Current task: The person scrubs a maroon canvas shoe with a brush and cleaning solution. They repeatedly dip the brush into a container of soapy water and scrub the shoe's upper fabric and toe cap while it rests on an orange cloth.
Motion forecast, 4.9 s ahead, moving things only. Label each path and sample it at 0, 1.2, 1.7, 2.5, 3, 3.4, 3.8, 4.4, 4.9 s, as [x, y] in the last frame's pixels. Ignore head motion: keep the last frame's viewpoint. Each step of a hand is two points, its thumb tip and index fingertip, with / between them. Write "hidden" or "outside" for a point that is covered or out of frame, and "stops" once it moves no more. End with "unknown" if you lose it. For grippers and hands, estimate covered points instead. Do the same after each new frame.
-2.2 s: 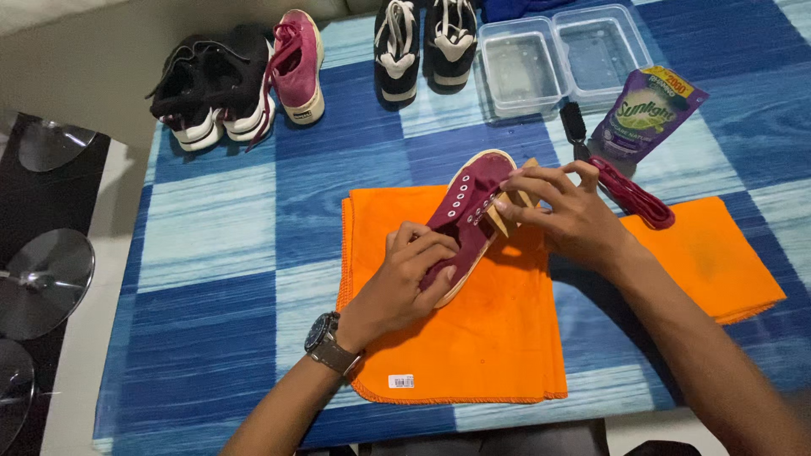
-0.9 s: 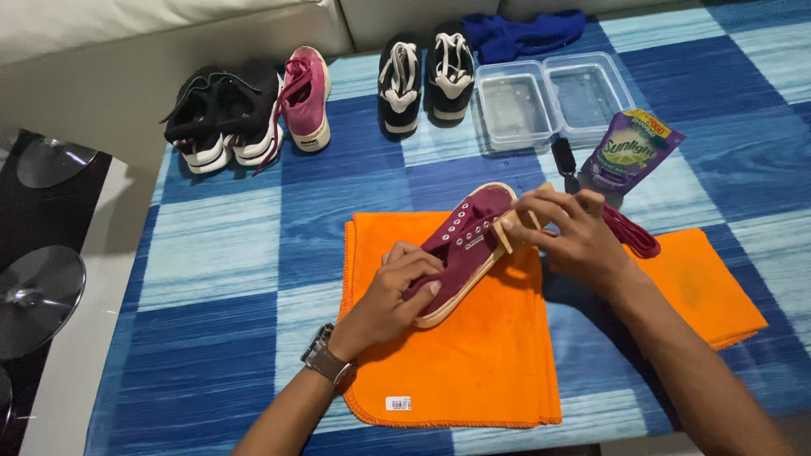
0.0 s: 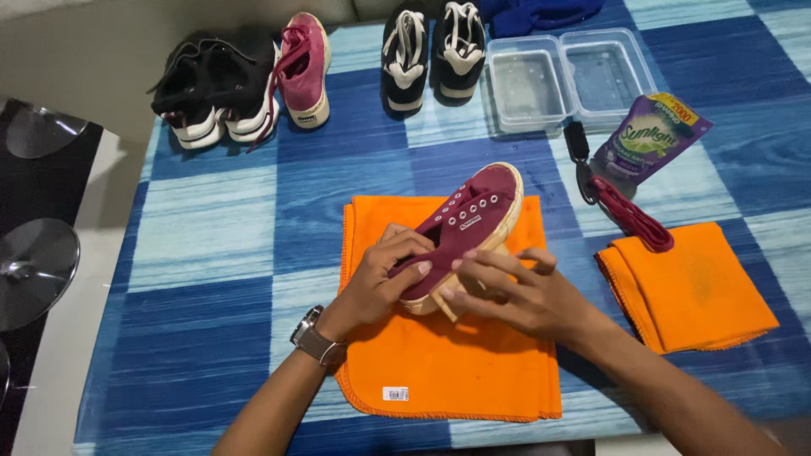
wooden block brush: [466, 285] [469, 282] [517, 219] [523, 213] [523, 213] [467, 277] [523, 214] [516, 221] [502, 234]
left hand: [429, 262]/[435, 267] [436, 266]/[439, 273] [440, 271]/[444, 275] [437, 267]/[440, 272] [438, 268]/[441, 272] [437, 266]/[439, 271] [438, 267]/[441, 272] stops
right hand: [479, 294]/[456, 293] [477, 283]/[456, 288] [527, 229]/[504, 219] [541, 227]/[506, 218] [536, 227]/[509, 226] [490, 276]/[456, 287] [528, 233]/[504, 222] [526, 232]/[502, 227] [501, 261]/[490, 251]

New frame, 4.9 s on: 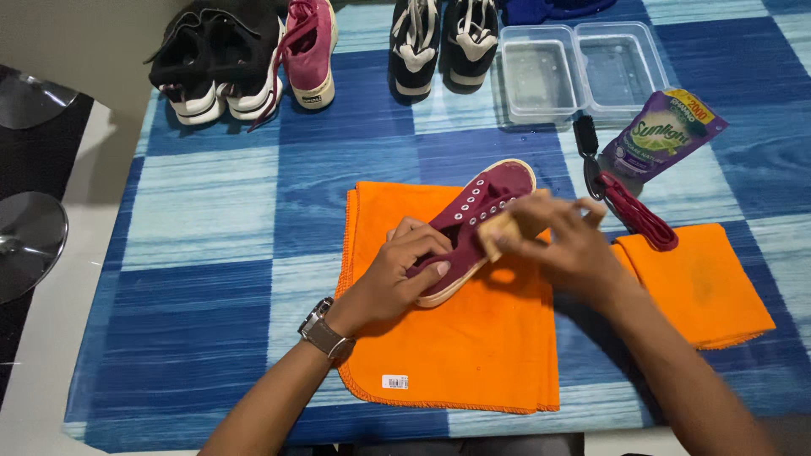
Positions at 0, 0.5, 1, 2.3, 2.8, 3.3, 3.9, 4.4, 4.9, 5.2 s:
wooden block brush: [509, 228] [487, 250] [480, 262] [510, 227] [489, 242] [489, 250] [495, 253] [537, 216] [561, 198] [534, 204]
right hand: [507, 255]/[496, 245] [501, 273]/[469, 264] [492, 270]/[469, 265] [515, 241]/[497, 233] [504, 249]/[476, 250] [504, 259]/[488, 254] [505, 257]/[492, 245] [536, 231]/[530, 202] [557, 215]/[550, 198] [533, 226]/[526, 193]

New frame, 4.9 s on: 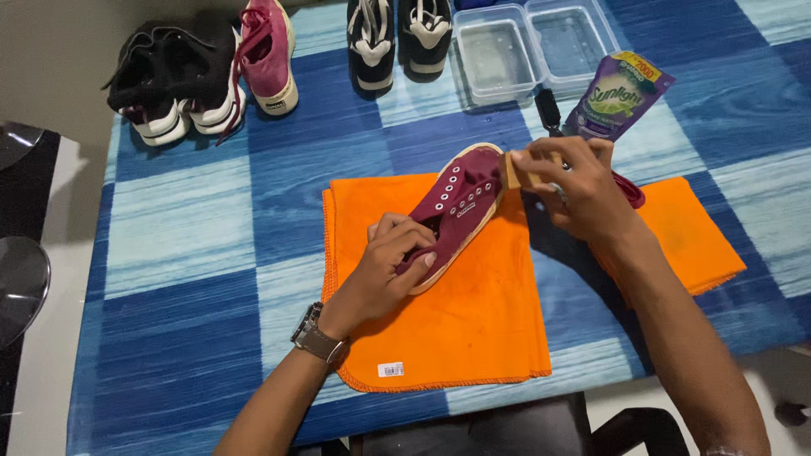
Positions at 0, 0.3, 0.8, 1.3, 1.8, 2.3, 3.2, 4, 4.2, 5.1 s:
wooden block brush: [527, 168] [501, 178] [537, 145] [514, 123] [509, 131] [514, 139] stops
black handled brush: [550, 117] [550, 117] [550, 117] [550, 117] [550, 117] [550, 117] [567, 122] outside outside [740, 47]
purple Sunlight soap pouch: [616, 100] [616, 100] [616, 100] [616, 100] [616, 100] [616, 100] [616, 100] [616, 100] [617, 97] [633, 101]
right hand: [526, 185]/[517, 170] [504, 199]/[493, 167] [538, 144]/[531, 111] [532, 112]/[515, 112] [531, 121]/[529, 123] [563, 128]/[572, 132] [559, 136]/[564, 138] outside/[680, 10] [606, 67]/[660, 32] [668, 90]/[700, 102]

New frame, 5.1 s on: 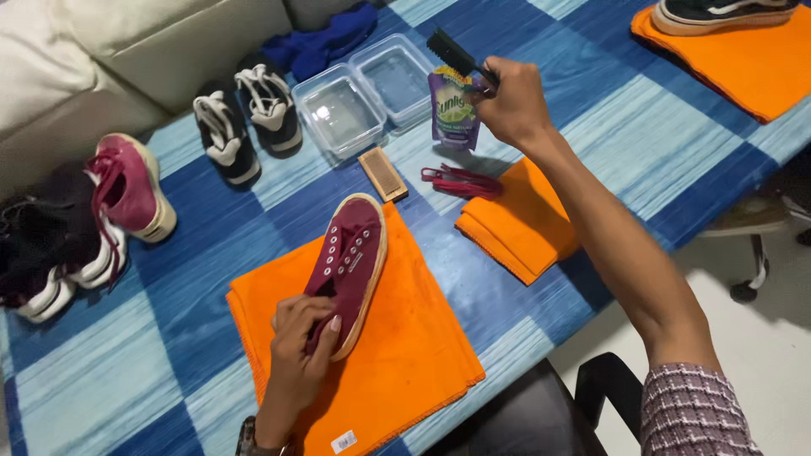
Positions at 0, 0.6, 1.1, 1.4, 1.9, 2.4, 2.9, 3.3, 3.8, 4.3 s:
maroon canvas shoe without laces: [346, 274] [348, 274] [326, 272] [323, 275] [332, 280] [331, 284] [336, 282] [338, 283] [329, 280] [330, 275]
black handled brush: [466, 63] [511, 42] outside [369, 54] [380, 82] [371, 83] [375, 117] [373, 116] [363, 124] [362, 122]
purple Sunlight soap pouch: [455, 109] [493, 81] [478, 80] [484, 85] stops
left hand: [336, 321]/[337, 322] [335, 321]/[335, 322] [318, 318]/[320, 316] [318, 321]/[318, 320] [325, 328]/[327, 332] [325, 330]/[326, 333] [331, 329]/[333, 328] [335, 328]/[336, 326] [327, 325]/[327, 325] [329, 323]/[329, 320]
right hand: [473, 93]/[495, 96] [513, 72]/[525, 73] [454, 33]/[487, 29] [398, 60]/[417, 61] [400, 92]/[409, 78] [397, 88]/[405, 84] [405, 117]/[412, 114] [404, 119]/[410, 116] [401, 122]/[404, 117] [401, 123]/[402, 117]

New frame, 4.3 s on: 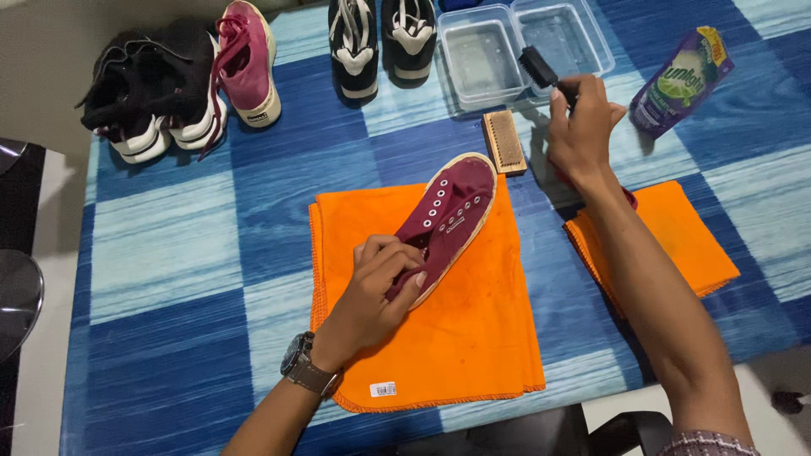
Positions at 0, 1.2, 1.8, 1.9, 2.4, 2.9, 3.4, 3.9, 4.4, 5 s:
black handled brush: [547, 76] [449, 246] [463, 239] [488, 207] [489, 208] [477, 229] [458, 237] [451, 240] [455, 231] [463, 223]
left hand: [424, 277]/[421, 273] [407, 253]/[406, 263] [416, 258]/[410, 273] [416, 259]/[410, 273] [413, 261]/[406, 278] [413, 261]/[408, 278] [413, 259]/[405, 277] [415, 261]/[411, 278] [428, 269]/[415, 270] [431, 272]/[422, 275]
right hand: [558, 93]/[559, 87] [447, 245]/[473, 222] [455, 237]/[484, 214] [479, 209]/[507, 190] [480, 214]/[508, 193] [472, 231]/[496, 207] [453, 237]/[481, 213] [449, 236]/[479, 214] [453, 228]/[484, 207] [458, 221]/[490, 199]

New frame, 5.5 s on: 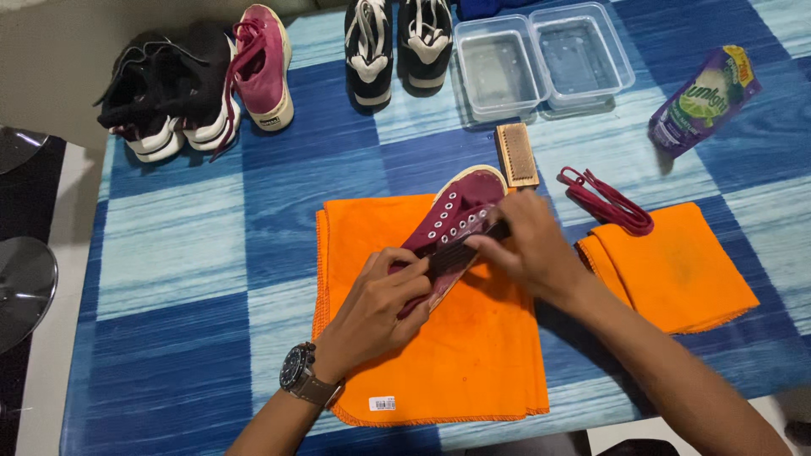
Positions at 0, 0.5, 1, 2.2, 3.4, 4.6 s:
black handled brush: [468, 248] [468, 248] [468, 245] [512, 194] [497, 208] [467, 244]
right hand: [469, 238]/[494, 220] [469, 241]/[496, 224] [474, 239]/[506, 235] [505, 199]/[536, 182] [494, 209]/[525, 189] [468, 240]/[496, 215]

